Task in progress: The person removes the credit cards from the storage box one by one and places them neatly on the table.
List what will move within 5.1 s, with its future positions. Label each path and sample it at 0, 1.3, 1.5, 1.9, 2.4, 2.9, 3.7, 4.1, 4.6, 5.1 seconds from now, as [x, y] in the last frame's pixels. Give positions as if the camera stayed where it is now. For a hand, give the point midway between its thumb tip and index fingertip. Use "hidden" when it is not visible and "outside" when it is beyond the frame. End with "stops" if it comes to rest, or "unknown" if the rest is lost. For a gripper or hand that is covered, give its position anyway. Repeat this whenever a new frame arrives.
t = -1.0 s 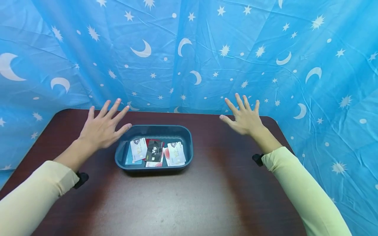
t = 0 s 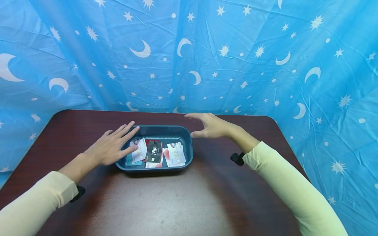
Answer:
white card with dark illustration: [176, 155] [176, 155] [176, 155] [176, 155] [176, 155] [175, 156] [176, 155] [175, 154] [174, 154] [172, 146]
right hand: [183, 126] [169, 137] [168, 140] [167, 141] [165, 144] [164, 146] [166, 146] [167, 145] [167, 144] [167, 137]

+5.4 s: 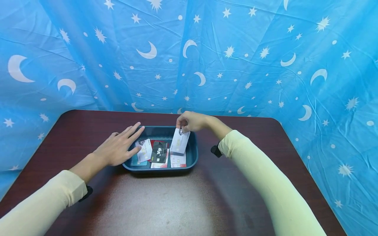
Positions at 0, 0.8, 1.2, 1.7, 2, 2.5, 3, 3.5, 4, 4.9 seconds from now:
white card with dark illustration: [180, 141] [197, 115] [206, 119] [210, 123] [209, 125] stops
right hand: [177, 131] [202, 111] [210, 116] [213, 120] [212, 123] [214, 125] [215, 126] [214, 127] [213, 128] [197, 113]

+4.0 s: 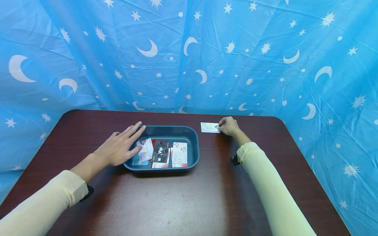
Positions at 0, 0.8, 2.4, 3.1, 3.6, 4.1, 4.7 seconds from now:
right hand: [215, 127] [198, 112] [173, 138] [170, 142] [170, 146] stops

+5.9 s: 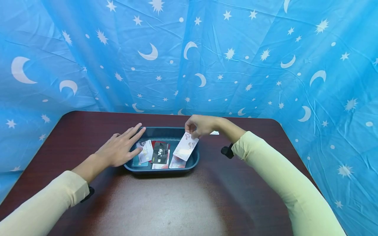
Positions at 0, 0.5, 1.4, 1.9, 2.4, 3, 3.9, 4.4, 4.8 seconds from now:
white card with pink pattern: [186, 146] [201, 124] [224, 120] [231, 124] [232, 129] [230, 129] stops
right hand: [187, 137] [206, 120] [228, 117] [235, 122] [236, 127] [234, 127] [233, 128] [231, 129] [228, 124]

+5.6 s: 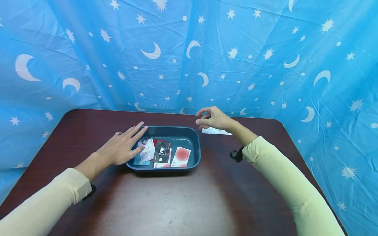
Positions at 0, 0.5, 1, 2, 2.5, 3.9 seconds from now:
right hand: [192, 120] [177, 137] [173, 143] [170, 145] [169, 148] [172, 149]

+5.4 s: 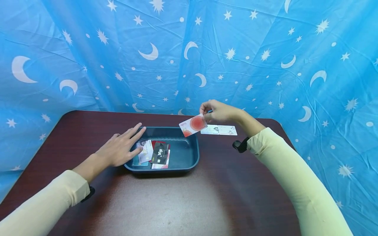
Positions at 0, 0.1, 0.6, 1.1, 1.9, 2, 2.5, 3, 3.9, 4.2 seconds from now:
card with red circle: [193, 125] [197, 121] [213, 120] [215, 128] [213, 138] stops
right hand: [199, 118] [202, 115] [218, 115] [219, 124] [217, 135] [217, 136] stops

